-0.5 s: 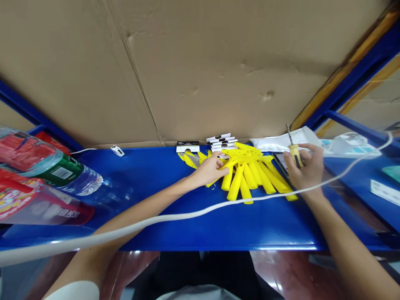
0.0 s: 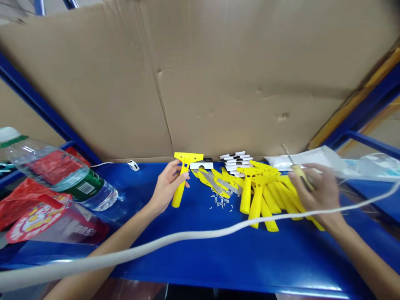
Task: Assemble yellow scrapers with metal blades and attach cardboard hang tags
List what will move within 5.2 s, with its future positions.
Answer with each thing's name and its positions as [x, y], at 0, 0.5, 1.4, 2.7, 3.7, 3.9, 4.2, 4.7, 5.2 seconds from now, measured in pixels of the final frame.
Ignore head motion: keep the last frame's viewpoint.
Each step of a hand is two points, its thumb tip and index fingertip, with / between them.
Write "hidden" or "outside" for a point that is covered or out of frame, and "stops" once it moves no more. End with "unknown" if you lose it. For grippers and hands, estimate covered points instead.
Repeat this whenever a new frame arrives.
yellow and black screwdriver: [299, 172] [176, 189] [181, 204] stops
yellow scraper handle: [182, 177] [165, 182] [176, 194] [176, 193] [179, 205] stops
metal scraper blade: hidden hidden hidden [206, 178] [197, 178] [196, 183] [195, 188] [191, 182] [191, 182]
left hand: [188, 172]/[184, 161] [167, 164]/[168, 169] [180, 176]/[184, 185] [181, 176]/[186, 189] [193, 190]/[198, 191] [196, 191]/[200, 192] [198, 192]/[198, 198] [192, 187]/[194, 193] [192, 186]/[195, 192]
right hand: [289, 175]/[302, 169] [187, 206]/[184, 205] [209, 181]/[216, 181] [208, 184]/[217, 187] [194, 179]/[200, 181] [193, 184]/[198, 185] [192, 189]/[198, 189] [199, 173]/[202, 175] [204, 176]/[199, 167]

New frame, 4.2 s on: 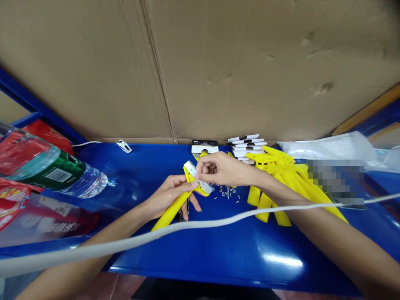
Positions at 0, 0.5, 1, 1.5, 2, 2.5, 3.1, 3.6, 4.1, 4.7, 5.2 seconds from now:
metal scraper blade: [199, 178] [194, 171] [193, 170] [195, 172] [197, 174] [208, 193] [202, 181] [196, 171] [198, 171] [192, 164] [199, 168]
yellow blade clamp plate: hidden [207, 159] [210, 157] [217, 135] [206, 150] [198, 177] [198, 180] [196, 178] [195, 177] [193, 174] [196, 173]
left hand: [203, 183]/[202, 189] [196, 177]/[197, 183] [196, 176]/[198, 182] [198, 177]/[199, 184] [200, 180]/[201, 186] [204, 187]/[203, 190] [202, 190]/[205, 187] [201, 184]/[205, 184] [200, 182]/[204, 182] [199, 177]/[203, 177] [199, 178]/[203, 184]
right hand: [195, 179]/[202, 179] [203, 159]/[206, 160] [208, 162]/[202, 151] [208, 145]/[213, 146] [201, 149]/[222, 160] [191, 175]/[206, 179] [192, 180]/[209, 181] [193, 175]/[201, 175] [191, 178]/[203, 176] [190, 171]/[195, 175] [204, 165]/[206, 166]

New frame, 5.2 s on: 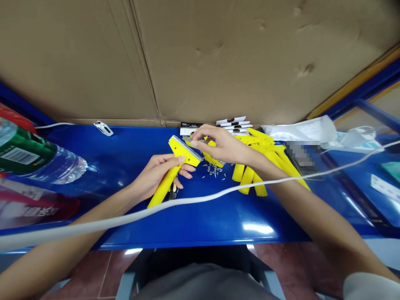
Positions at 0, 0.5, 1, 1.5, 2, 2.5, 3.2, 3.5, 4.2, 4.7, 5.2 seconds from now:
yellow scraper handle: [168, 179] [165, 182] [166, 188] [166, 188] [167, 187] [167, 189] [173, 202] [179, 204] [202, 191] [194, 196] [193, 197]
metal scraper blade: [188, 148] [187, 148] [189, 151] [189, 151] [189, 151] [191, 153] [195, 159] [201, 157] [212, 152] [212, 161] [212, 161]
yellow blade clamp plate: [184, 152] [184, 153] [185, 156] [185, 156] [186, 156] [188, 158] [192, 165] [197, 164] [210, 158] [208, 165] [209, 165]
left hand: [187, 158]/[191, 164] [185, 157]/[190, 163] [189, 161]/[192, 169] [188, 160]/[193, 169] [189, 160]/[193, 170] [191, 164]/[196, 173] [203, 175]/[202, 183] [209, 175]/[207, 179] [221, 162]/[217, 171] [214, 169]/[214, 182] [214, 170]/[215, 182]
right hand: [193, 144]/[194, 146] [220, 169]/[220, 169] [219, 169]/[219, 169] [223, 171]/[222, 169] [222, 170]/[222, 170] [221, 160]/[222, 161] [200, 178]/[204, 178] [202, 180]/[208, 170] [223, 164]/[221, 163] [222, 169]/[220, 170] [223, 171]/[220, 171]

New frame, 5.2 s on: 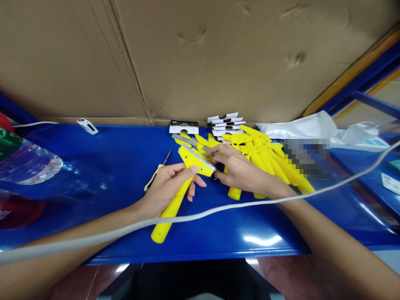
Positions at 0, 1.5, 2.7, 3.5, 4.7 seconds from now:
yellow scraper handle: [176, 198] [173, 205] [176, 202] [198, 180] [175, 187]
metal scraper blade: [199, 157] hidden [204, 159] [210, 161] [204, 149]
yellow blade clamp plate: [196, 162] [200, 173] hidden hidden hidden
left hand: [201, 166]/[202, 181] [211, 181]/[207, 192] [213, 178]/[203, 185] [194, 191]/[210, 186] [194, 162]/[189, 155]
right hand: [215, 170]/[212, 171] [204, 170]/[199, 172] [200, 170]/[201, 162] [201, 164]/[205, 156] [215, 145]/[214, 154]

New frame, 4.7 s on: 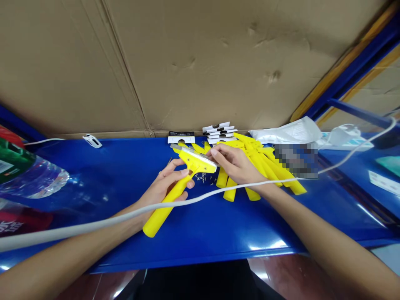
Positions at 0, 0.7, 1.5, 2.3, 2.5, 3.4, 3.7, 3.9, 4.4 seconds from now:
right hand: [209, 152]/[209, 161] [218, 181]/[216, 183] [221, 149]/[217, 151] [207, 172]/[203, 173] [208, 170]/[203, 173] [203, 167]/[205, 170] [202, 168]/[205, 170] [202, 168]/[205, 170] [199, 170]/[204, 167]

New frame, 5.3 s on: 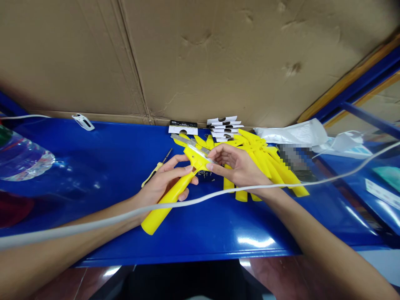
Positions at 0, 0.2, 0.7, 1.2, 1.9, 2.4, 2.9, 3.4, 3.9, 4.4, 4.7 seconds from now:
yellow scraper handle: [174, 193] [174, 192] [174, 191] [173, 191] [173, 188] [173, 189] [176, 199] stops
left hand: [195, 167]/[193, 158] [195, 167]/[193, 160] [195, 166]/[193, 158] [195, 164]/[189, 156] [193, 162]/[187, 155] [193, 163]/[187, 155] [202, 172]/[196, 168] [206, 176]/[199, 170] stops
right hand: [203, 170]/[209, 160] [203, 171]/[210, 159] [204, 169]/[210, 160] [213, 153]/[213, 159] [212, 177]/[212, 178] [216, 156]/[216, 156] [212, 165]/[213, 166] [210, 166]/[209, 167] [207, 167]/[207, 168] stops

